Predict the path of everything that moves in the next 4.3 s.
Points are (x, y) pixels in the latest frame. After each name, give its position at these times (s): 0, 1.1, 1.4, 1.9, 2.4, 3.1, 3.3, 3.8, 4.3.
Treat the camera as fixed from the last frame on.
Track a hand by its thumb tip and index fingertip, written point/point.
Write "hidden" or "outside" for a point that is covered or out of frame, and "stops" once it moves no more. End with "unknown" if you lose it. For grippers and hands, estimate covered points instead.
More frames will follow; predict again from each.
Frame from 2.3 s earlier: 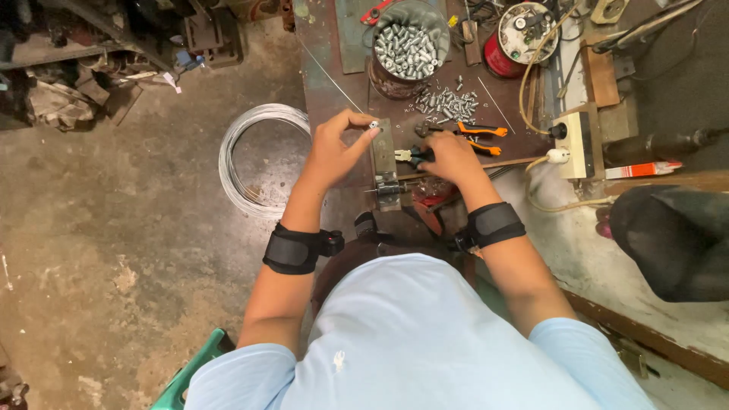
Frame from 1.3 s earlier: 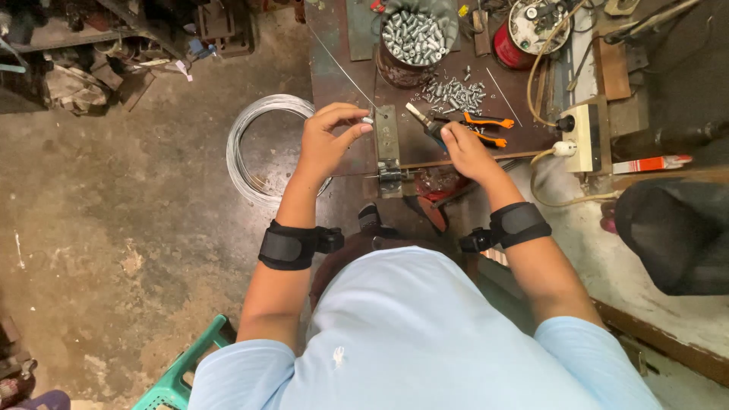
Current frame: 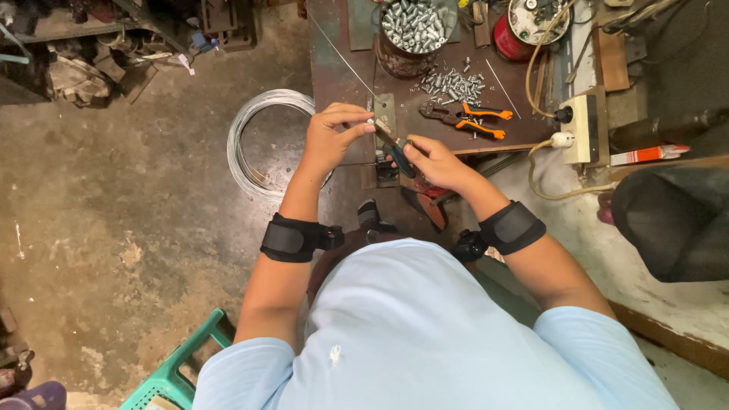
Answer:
blue-handled pliers: (396, 151) (401, 152) (401, 150) (400, 147) (399, 130) (404, 129) (408, 124) (409, 139) (409, 131)
small coiled wire spring: (370, 121) (376, 127) (376, 126) (376, 129) (373, 123) (379, 118) (383, 112) hidden hidden
left hand: (372, 128)/(371, 116) (378, 141)/(378, 98) (378, 142)/(377, 109) (377, 145)/(376, 127) (377, 138)/(376, 114) (383, 128)/(386, 109) (386, 121)/(390, 104) (383, 141)/(392, 123) (379, 130)/(391, 111)
right hand: (403, 147)/(392, 154) (408, 162)/(407, 160) (407, 161)/(402, 158) (405, 161)/(397, 151) (410, 149)/(410, 118) (404, 149)/(409, 109) (407, 141)/(412, 108) (411, 156)/(410, 122) (418, 153)/(405, 115)

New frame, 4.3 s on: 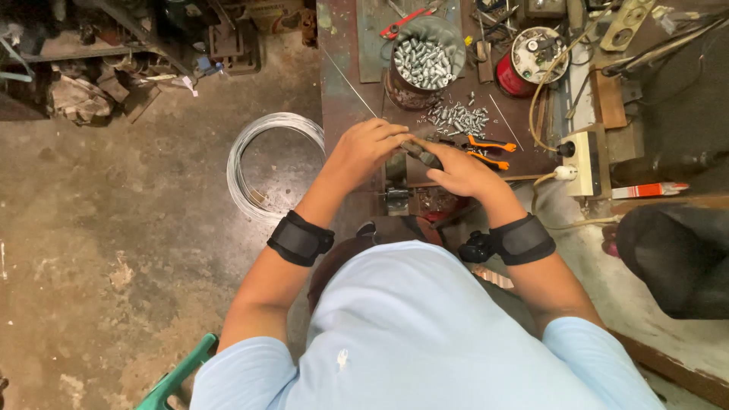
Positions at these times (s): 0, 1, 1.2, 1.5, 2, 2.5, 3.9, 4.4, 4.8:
blue-handled pliers: (423, 154) (431, 170) (432, 174) stops
small coiled wire spring: hidden (378, 140) (389, 164) (403, 161) (413, 129) hidden hidden hidden hidden
metal winding crank with rod: (415, 195) (415, 195) (415, 195) (415, 195) (415, 195) (415, 195) (410, 176) (411, 176) (408, 181)
left hand: (397, 152)/(410, 135) (376, 146)/(383, 139) (392, 171)/(391, 160) (399, 169)/(404, 152) (397, 147)/(399, 125) (377, 136)/(373, 126) (378, 195)/(378, 204) (379, 196)/(388, 203) (380, 197)/(388, 202)
right hand: (431, 175)/(419, 139) (430, 185)/(440, 165) (432, 190)/(434, 164) (418, 164)/(416, 154) (419, 134)/(423, 129) (426, 108)/(448, 78) (415, 159)/(414, 156) (418, 157)/(417, 150) (417, 177)/(414, 171)

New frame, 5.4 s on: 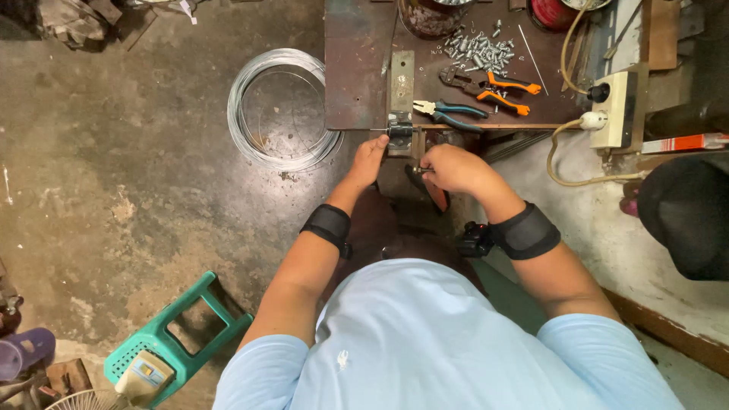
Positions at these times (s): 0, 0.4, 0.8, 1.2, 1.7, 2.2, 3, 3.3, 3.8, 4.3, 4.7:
metal winding crank with rod: (418, 151) (426, 133) (420, 112) (419, 135) (422, 134) (424, 136) (419, 145) (425, 141) (425, 104) (421, 116) (425, 102)
left hand: (385, 136)/(390, 147) (385, 137)/(380, 156) (385, 137)/(379, 154) (386, 135)/(380, 152) (389, 136)/(384, 152) (387, 134)/(382, 152) (386, 133)/(382, 149) (385, 134)/(384, 123) stops
right hand: (426, 179)/(426, 170) (438, 140)/(436, 131) (433, 98)/(427, 89) (424, 178)/(421, 176) (429, 153)/(429, 144) (436, 150)/(433, 154) (426, 171)/(426, 160) (437, 163)/(431, 157) (438, 86)/(441, 78) (429, 112)/(430, 106) (438, 84)/(438, 77)

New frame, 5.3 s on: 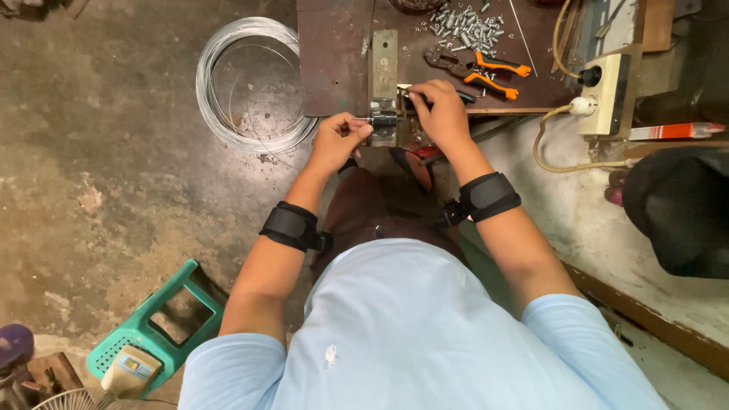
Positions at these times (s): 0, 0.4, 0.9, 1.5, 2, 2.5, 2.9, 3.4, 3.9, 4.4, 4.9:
metal winding crank with rod: (404, 106) (405, 123) (410, 117) (404, 129) (407, 96) (401, 140) (401, 94) (395, 111) (398, 118) (396, 126) (391, 137)
left hand: (369, 128)/(364, 130) (369, 126)/(366, 125) (369, 126)/(363, 115) (370, 126)/(367, 123) (369, 128)/(366, 124) (364, 124)/(363, 126) (357, 128)/(354, 116) (361, 130)/(359, 118) (358, 126)/(358, 119) (359, 127)/(359, 127) (356, 126)/(358, 143)
right hand: (413, 96)/(413, 90) (413, 133)/(412, 126) (425, 126)/(421, 119) (412, 139)/(411, 136) (413, 75)/(416, 67) (413, 166)/(408, 162) (410, 76)/(410, 69) (401, 107)/(401, 100) (404, 123)/(402, 113) (401, 127)/(402, 119) (397, 153)/(402, 155)

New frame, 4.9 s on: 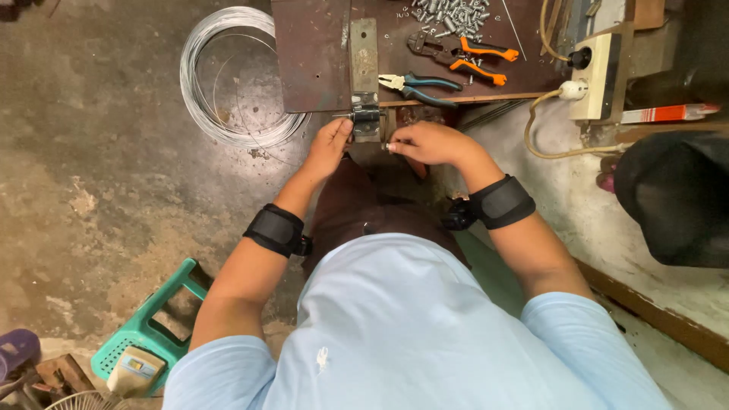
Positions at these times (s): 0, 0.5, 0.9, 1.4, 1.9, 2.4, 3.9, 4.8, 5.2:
metal winding crank with rod: (385, 131) (389, 129) (391, 116) (392, 139) (397, 97) (393, 137) (397, 132) (391, 110) (387, 121)
left hand: (349, 121)/(351, 138) (352, 123)/(347, 143) (354, 123)/(346, 146) (356, 123)/(346, 147) (357, 125)/(347, 147) (357, 127)/(346, 148) (355, 126)/(360, 129) (351, 118)/(352, 114) (348, 117)/(350, 111)
right hand: (391, 148)/(397, 149) (393, 146)/(398, 145) (397, 122)/(395, 114) (402, 161)/(405, 167) (407, 78)/(405, 73) (406, 157)/(403, 155) (412, 156)/(404, 146) (393, 118)/(395, 107) (382, 136)/(391, 130)

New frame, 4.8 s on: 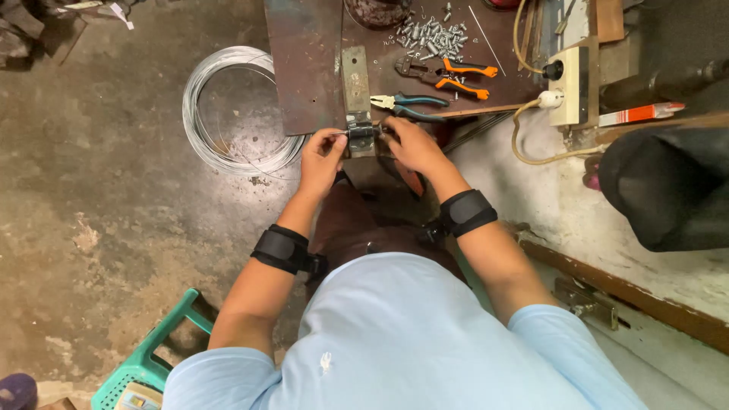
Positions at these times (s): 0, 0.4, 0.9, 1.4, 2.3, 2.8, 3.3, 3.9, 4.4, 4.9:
metal winding crank with rod: (380, 130) (377, 139) (381, 149) (384, 153) (378, 116) (381, 145) (374, 111) (375, 129) (377, 154) (376, 150)
right hand: (383, 137)/(384, 127) (373, 154)/(382, 148) (381, 172)/(387, 172) (389, 168)/(398, 182) (378, 80)/(389, 95) (383, 162)/(389, 159) (379, 91)/(379, 85) (389, 129)/(389, 127) (389, 180)/(390, 173) (401, 169)/(396, 160)

